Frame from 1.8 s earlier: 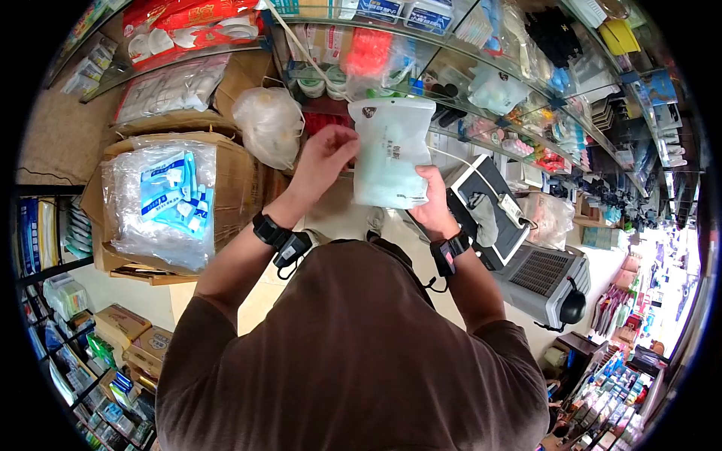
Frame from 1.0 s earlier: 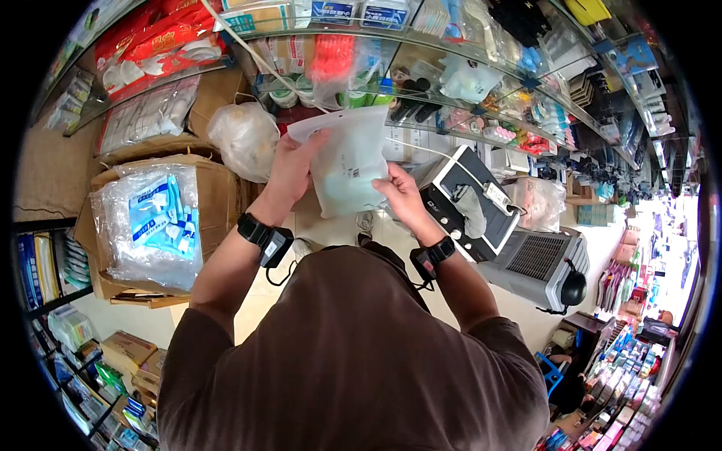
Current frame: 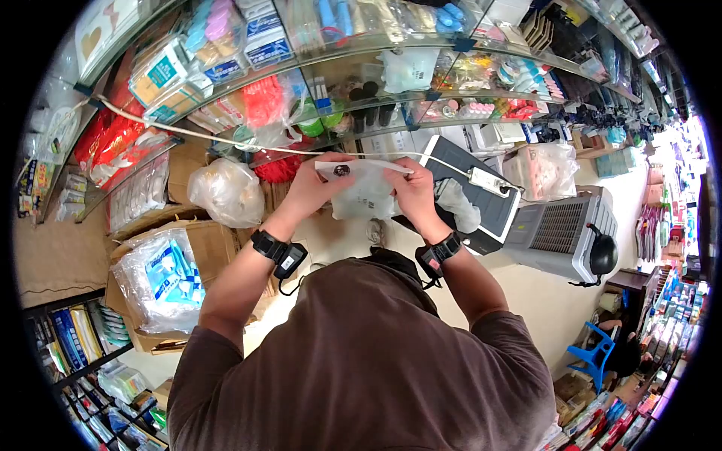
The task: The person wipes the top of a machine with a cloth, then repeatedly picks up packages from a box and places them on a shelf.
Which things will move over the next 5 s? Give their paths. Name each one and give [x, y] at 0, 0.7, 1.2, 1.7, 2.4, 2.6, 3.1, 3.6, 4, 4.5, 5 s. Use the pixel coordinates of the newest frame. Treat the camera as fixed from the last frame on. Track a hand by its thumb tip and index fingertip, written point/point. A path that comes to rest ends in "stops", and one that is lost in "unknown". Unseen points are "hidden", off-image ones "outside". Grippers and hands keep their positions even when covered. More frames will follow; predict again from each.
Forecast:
frosted white pouch with pale green contents: [363, 188] [404, 117] [408, 72] [402, 73] [411, 70] [413, 70] [413, 73] [400, 66] stops
left hand: [351, 179]/[354, 164] [398, 124]/[394, 101] [408, 83]/[401, 67] [401, 75]/[385, 81] [407, 64]/[399, 73] [411, 58]/[394, 78] [397, 75]/[381, 68] [307, 135]/[310, 138] [205, 253]/[202, 248] [171, 309]/[176, 313] [164, 298]/[165, 296]
right hand: [386, 171]/[385, 172] [435, 104]/[434, 95] [419, 96]/[425, 86] [414, 84]/[421, 77] [430, 80]/[436, 71] [425, 82]/[435, 61] [439, 114]/[441, 100] [423, 145]/[429, 156] [350, 167]/[357, 173] [298, 203]/[299, 191] [302, 224]/[306, 215]

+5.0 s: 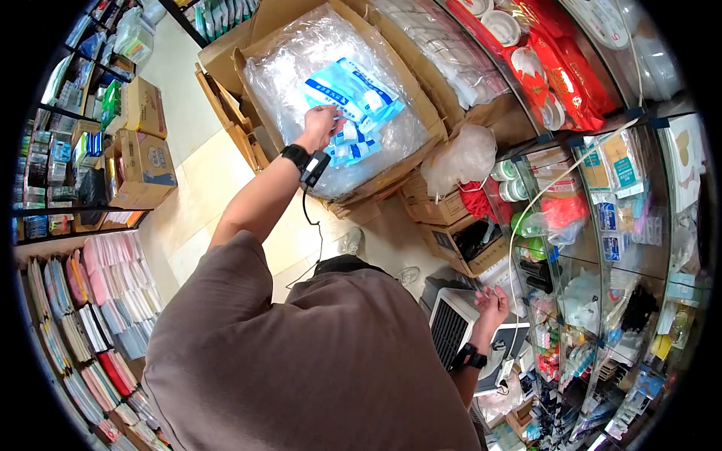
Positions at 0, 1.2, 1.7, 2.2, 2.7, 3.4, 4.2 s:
blue and white plastic package: [353, 96] [345, 110] [399, 166] [423, 207] [437, 220] [480, 257] [466, 252]
blue and white plastic package: hidden hidden [347, 104] [347, 104] [347, 104] [354, 99] [352, 138]
left hand: [337, 110]/[338, 111] [350, 100]/[350, 101] [375, 165]/[385, 159] [402, 208]/[409, 207] [401, 196]/[408, 205] [340, 105]/[338, 113] [334, 132]/[343, 132]
right hand: [494, 291]/[496, 287] [479, 299]/[480, 295] [473, 252]/[464, 247] [456, 222]/[439, 219] [442, 238]/[438, 229] [479, 274]/[479, 266] [469, 270]/[469, 261]

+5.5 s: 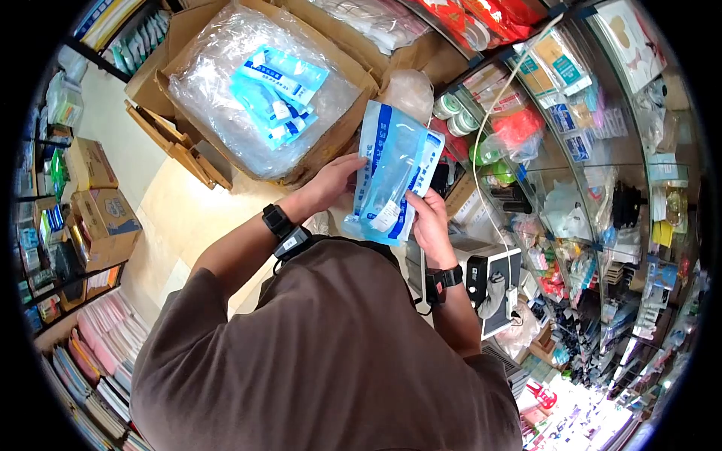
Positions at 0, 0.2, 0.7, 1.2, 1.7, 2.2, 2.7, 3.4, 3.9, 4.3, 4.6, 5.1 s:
blue and white plastic package: [419, 175] [429, 171] [464, 196] [513, 229] [544, 192] [534, 177] [536, 178] [554, 184] stops
blue and white plastic package: [386, 171] [397, 171] [457, 184] [519, 199] [501, 188] [477, 195] [474, 192] [550, 210] [569, 237] [572, 231] [568, 210] [559, 190]
left hand: [363, 158]/[378, 164] [378, 162]/[389, 167] [425, 197]/[428, 189] [477, 193]/[476, 187] [470, 180]/[467, 174] [453, 190]/[445, 182] [451, 187]/[441, 181] [510, 202]/[510, 193] [533, 235]/[534, 224] [534, 225]/[529, 219] [497, 192]/[494, 188] [424, 196]/[424, 193]
right hand: [409, 194]/[404, 184] [413, 193]/[408, 184] [451, 211]/[450, 207] [511, 240]/[511, 236] [549, 199]/[548, 195] [547, 179]/[547, 177] [543, 181]/[546, 181] [535, 213]/[532, 213] [517, 244]/[526, 244] [523, 238]/[533, 238] [539, 203]/[545, 207] [542, 177]/[551, 184]

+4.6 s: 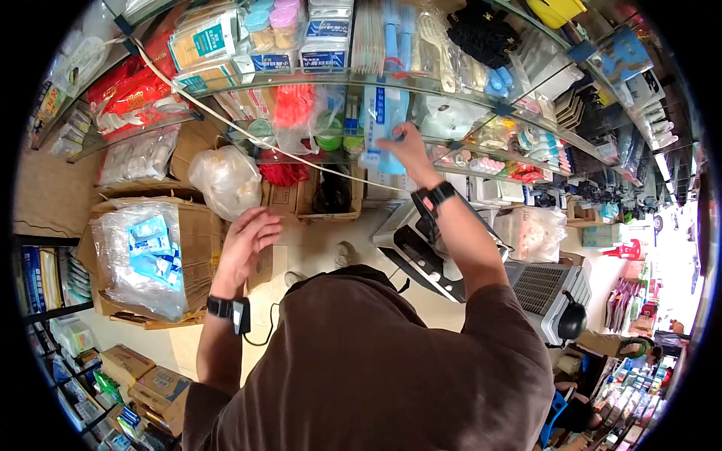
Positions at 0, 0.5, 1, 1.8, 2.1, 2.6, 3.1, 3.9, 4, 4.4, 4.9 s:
blue and white plastic package: [385, 127] [380, 109] [387, 108] [389, 108] [388, 110] [388, 107] [385, 108] [407, 179] [404, 203] [373, 229] [338, 223]
left hand: [263, 216]/[269, 209] [226, 273]/[229, 267] [235, 266]/[239, 260] [230, 270]/[233, 264] [231, 269]/[234, 264] [234, 269]/[239, 264] [235, 264]/[239, 259] [270, 205]/[284, 202] [296, 195]/[310, 195] [325, 211]/[349, 210] [295, 257]/[307, 246]
right hand: [379, 142]/[397, 135] [375, 107]/[395, 100] [372, 119]/[385, 94] [365, 126]/[372, 112] [355, 138]/[360, 126] [390, 133]/[389, 127] [393, 130]/[394, 127] [454, 199]/[455, 196] [461, 213]/[461, 210] [450, 225]/[445, 212] [419, 188]/[391, 172]

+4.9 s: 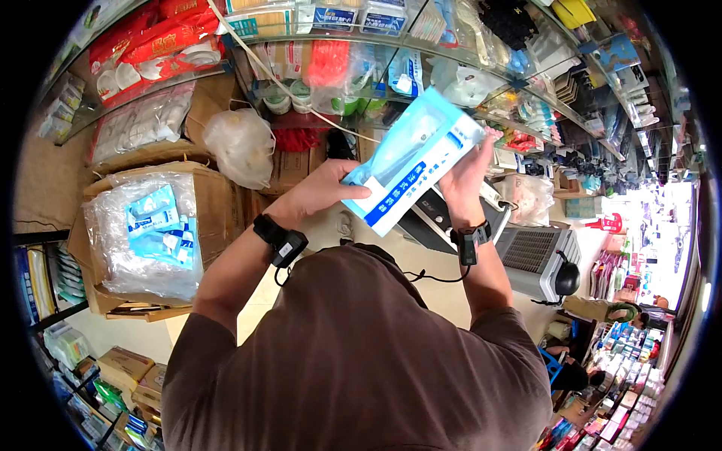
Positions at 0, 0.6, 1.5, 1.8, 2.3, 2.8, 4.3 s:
blue and white plastic package: [413, 161] [393, 152] [408, 80] stops
left hand: [370, 196]/[376, 187] [376, 184]/[379, 179] [291, 183]/[293, 181] [275, 222]/[278, 219] [283, 226]/[286, 223] [277, 224]/[280, 221] [155, 225]/[161, 231]
right hand: [482, 132]/[457, 120] [421, 149]/[413, 151] [412, 80]/[427, 77] [413, 77]/[429, 68] [395, 81]/[402, 69] [394, 84]/[400, 71] [381, 173]/[379, 167]

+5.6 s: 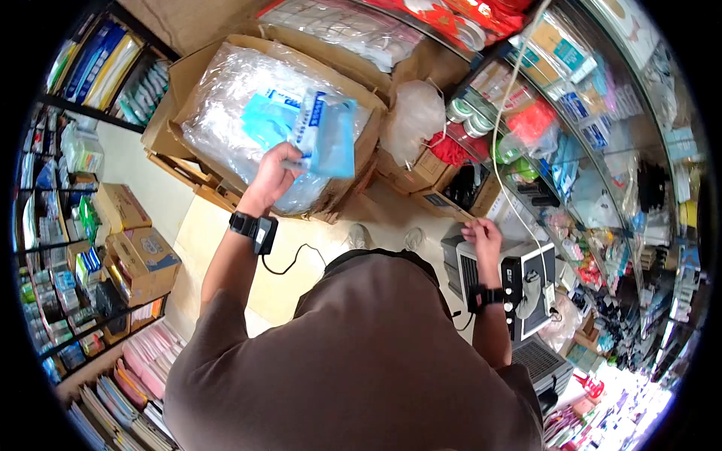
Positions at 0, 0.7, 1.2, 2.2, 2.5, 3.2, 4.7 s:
blue and white plastic package: [324, 134] [475, 216] [548, 209] [563, 220] [573, 224] [573, 181] [572, 177]
left hand: [297, 153]/[303, 151] [457, 198]/[462, 204] [525, 162]/[537, 181] [557, 186]/[559, 190] [571, 200]/[570, 206] [514, 186]/[512, 190] [483, 189]/[486, 192]
right hand: [475, 222]/[473, 220] [502, 212]/[497, 208] [538, 243]/[540, 243] [554, 251]/[548, 248] [561, 254]/[554, 253] [577, 192]/[570, 194] [562, 187]/[572, 181]

